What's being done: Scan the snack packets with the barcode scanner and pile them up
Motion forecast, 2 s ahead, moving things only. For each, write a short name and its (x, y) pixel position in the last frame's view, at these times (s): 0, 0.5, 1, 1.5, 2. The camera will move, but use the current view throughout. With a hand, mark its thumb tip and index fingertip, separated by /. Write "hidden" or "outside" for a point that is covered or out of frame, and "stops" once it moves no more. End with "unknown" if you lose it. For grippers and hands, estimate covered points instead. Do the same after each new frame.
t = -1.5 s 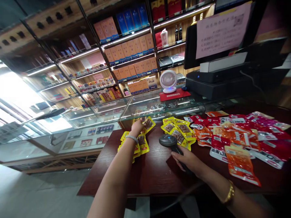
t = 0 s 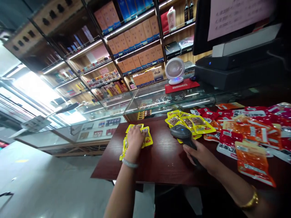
black handheld barcode scanner: (183, 136) (159, 139) (163, 141) (172, 140) (177, 124)
yellow snack packet: (137, 136) (139, 137) (144, 143) (147, 142) (160, 127)
left hand: (147, 130)/(140, 129) (137, 141)/(129, 138) (138, 143)/(132, 136) (142, 145)/(139, 143) (158, 132)/(156, 135)
right hand: (183, 145)/(185, 147) (158, 146)/(161, 148) (161, 149)/(164, 149) (172, 147)/(173, 148) (174, 126)/(177, 133)

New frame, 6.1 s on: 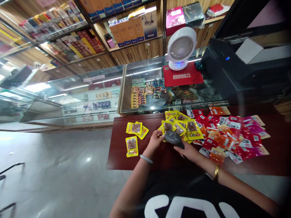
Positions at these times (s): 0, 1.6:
black handheld barcode scanner: (174, 139) (167, 138)
left hand: (164, 136)/(160, 133) (138, 130)/(133, 124)
right hand: (173, 147)/(172, 143) (166, 146)/(166, 141)

